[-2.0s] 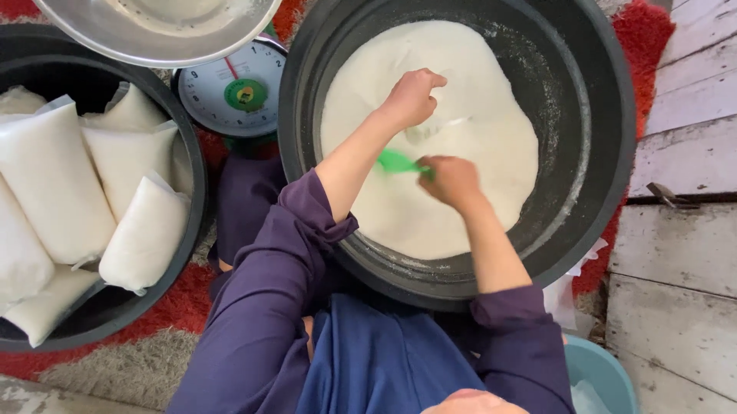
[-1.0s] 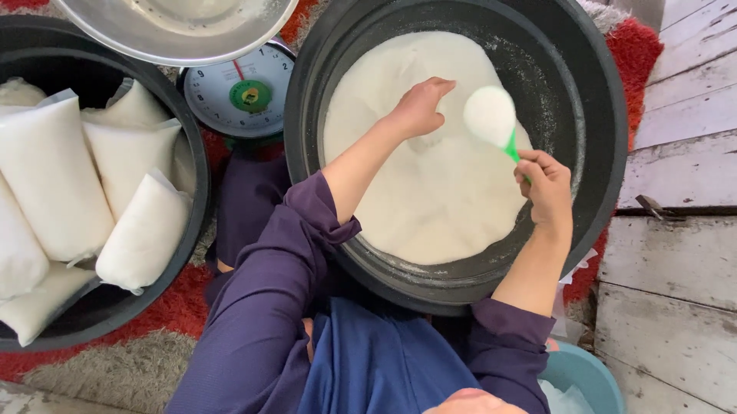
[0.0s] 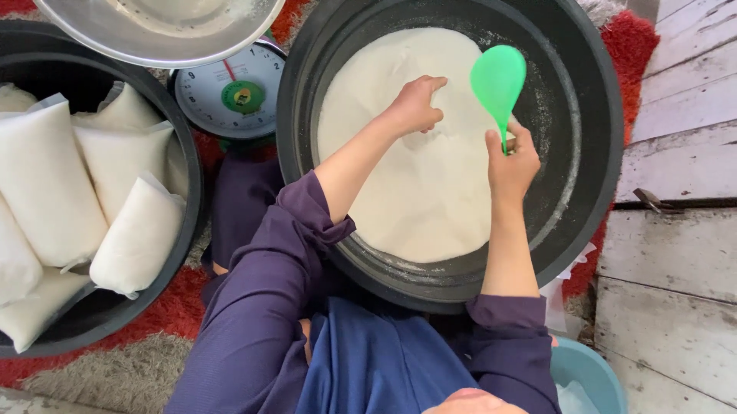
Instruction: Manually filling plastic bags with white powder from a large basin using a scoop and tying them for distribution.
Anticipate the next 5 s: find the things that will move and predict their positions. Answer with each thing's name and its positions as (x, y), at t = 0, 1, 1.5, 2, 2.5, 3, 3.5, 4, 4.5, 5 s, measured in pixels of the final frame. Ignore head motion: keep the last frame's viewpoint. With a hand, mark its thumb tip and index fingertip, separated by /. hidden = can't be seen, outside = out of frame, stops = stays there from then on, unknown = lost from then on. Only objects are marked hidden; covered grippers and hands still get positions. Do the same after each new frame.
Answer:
green plastic scoop: (500, 90) (411, 167) (358, 113) (401, 196) (508, 118) (492, 102) (492, 108) (405, 162) (403, 187) (488, 125)
right hand: (492, 137)/(504, 125) (444, 186)/(443, 177) (372, 153)/(379, 152) (438, 201)/(430, 198) (536, 155)/(530, 141) (510, 142)/(511, 128) (508, 145)/(511, 130) (433, 180)/(426, 164) (446, 189)/(436, 189) (518, 161)/(511, 148)

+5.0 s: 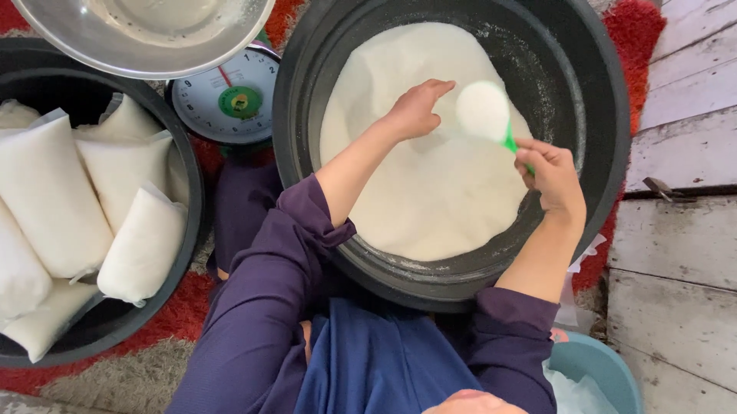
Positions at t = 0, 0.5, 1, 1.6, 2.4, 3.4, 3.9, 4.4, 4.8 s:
green plastic scoop: (489, 117) (495, 96) (484, 76) (488, 104) (396, 203) (500, 93) (480, 71) (524, 60) (406, 150)
clear plastic bag: (447, 124) (457, 117) (450, 120) (442, 121) (444, 118) (457, 118) (451, 121) (461, 107) (467, 101)
left hand: (427, 118)/(452, 83) (428, 119)/(446, 87) (425, 119)/(449, 84) (424, 113)/(450, 81) (424, 112)/(453, 80) (431, 115)/(454, 81) (432, 115)/(454, 83) (439, 108)/(463, 75) (437, 105)/(465, 73)
right hand: (521, 153)/(514, 140) (516, 143)/(520, 118) (464, 124)/(487, 115) (518, 144)/(515, 162) (435, 195)/(433, 197) (523, 139)/(528, 115) (474, 124)/(475, 122) (531, 117)/(519, 114) (434, 171)/(431, 155)

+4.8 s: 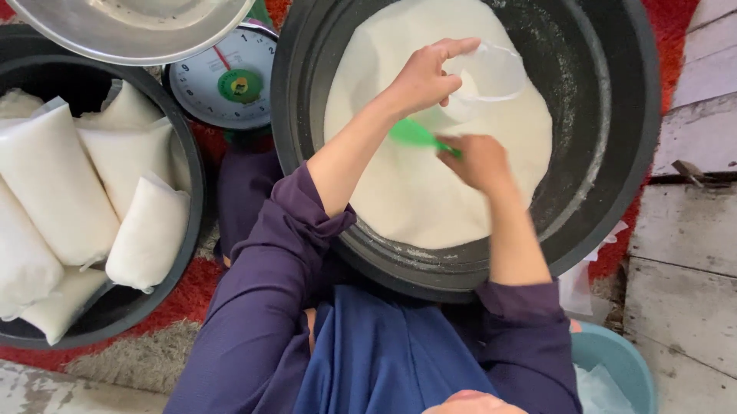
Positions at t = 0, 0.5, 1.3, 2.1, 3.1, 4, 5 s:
green plastic scoop: (415, 135) (399, 181) (538, 61) (483, 149) (473, 143) (525, 67) (505, 104)
clear plastic bag: (479, 80) (475, 83) (479, 81) (477, 80) (479, 80) (480, 86) (454, 97)
right hand: (443, 156)/(440, 140) (451, 179)/(439, 175) (552, 127)/(559, 100) (537, 178)/(526, 156) (525, 174)/(514, 158) (535, 129)/(549, 103) (546, 148)/(538, 158)

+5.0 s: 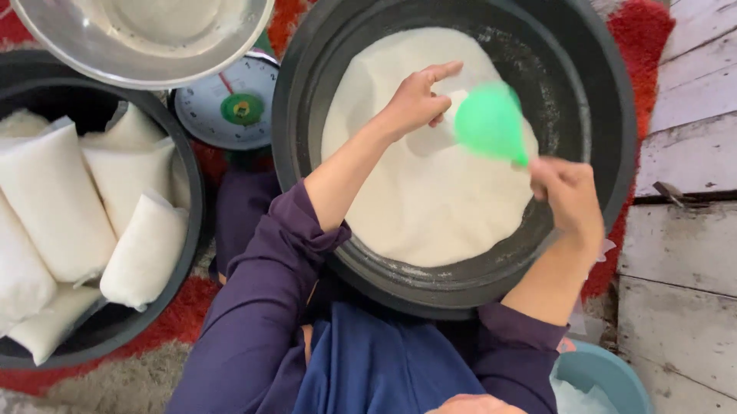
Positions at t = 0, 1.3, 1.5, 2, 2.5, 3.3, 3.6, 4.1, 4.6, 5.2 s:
green plastic scoop: (495, 127) (504, 117) (511, 96) (501, 121) (391, 180) (520, 87) (505, 84) (498, 52) (557, 50) (414, 148)
clear plastic bag: (448, 120) (455, 120) (462, 116) (452, 111) (458, 102) (458, 102) (462, 102) (452, 108) (476, 95) (478, 101)
left hand: (438, 107)/(459, 71) (441, 115)/(464, 74) (439, 115)/(463, 72) (435, 103)/(455, 68) (429, 100)/(461, 80) (435, 108)/(460, 68) (436, 112)/(457, 70) (435, 111)/(457, 64) (448, 106)/(475, 55) (449, 115)/(481, 68)
right hand: (535, 167)/(528, 177) (536, 164)/(530, 148) (526, 150)/(532, 131) (530, 169)/(534, 154) (412, 193)/(413, 186) (537, 148)/(539, 126) (503, 138)/(517, 122) (475, 101)/(502, 92) (535, 104)/(529, 101) (431, 171)/(431, 153)

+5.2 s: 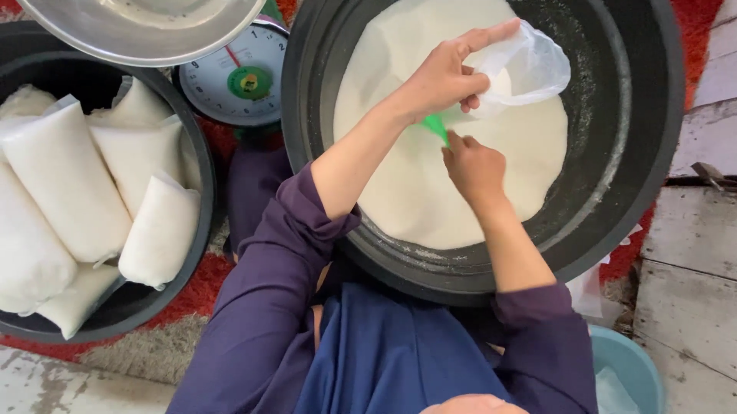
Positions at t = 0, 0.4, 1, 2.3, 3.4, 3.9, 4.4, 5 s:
green plastic scoop: (434, 124) (401, 159) (513, 175) (561, 124) (513, 95) (548, 116) (557, 108) (456, 187)
clear plastic bag: (511, 74) (513, 81) (511, 84) (444, 119) (461, 119) (484, 127) (482, 122) (444, 126)
left hand: (476, 90)/(517, 34) (475, 95)/(522, 38) (471, 94)/(516, 39) (412, 136)/(441, 75) (431, 147)/(468, 90) (453, 136)/(489, 79) (448, 135)/(484, 78) (412, 136)/(450, 82)
right hand: (451, 150)/(453, 131) (426, 174)/(424, 173) (561, 208)/(549, 206) (597, 183)/(601, 165) (550, 152)/(540, 153) (592, 164)/(582, 167) (567, 170)/(581, 152) (471, 202)/(472, 201)

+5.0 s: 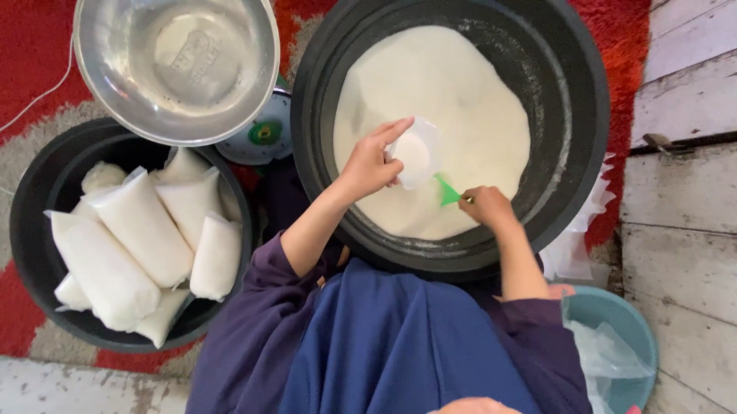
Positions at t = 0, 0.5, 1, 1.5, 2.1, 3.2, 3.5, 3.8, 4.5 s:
green plastic scoop: (446, 192) (491, 159) (480, 140) (449, 155) stops
clear plastic bag: (413, 153) (426, 151) (428, 151) (417, 149) (425, 152) (460, 194) (468, 194) (457, 189) (465, 206)
left hand: (390, 165)/(411, 118) (403, 163)/(426, 116) (406, 160)/(425, 115) (407, 164)/(416, 117) (429, 162)/(433, 150) (431, 138)/(432, 120) (398, 130)/(392, 120) (449, 132)/(455, 126) (442, 169)/(448, 177)
right hand: (462, 203)/(464, 201) (528, 189)/(526, 181) (506, 180)/(513, 170) (436, 165)/(441, 165) (403, 165)/(411, 139) (543, 183)/(490, 211) (569, 197)/(511, 221) (521, 178)/(480, 209) (564, 199)/(508, 225)

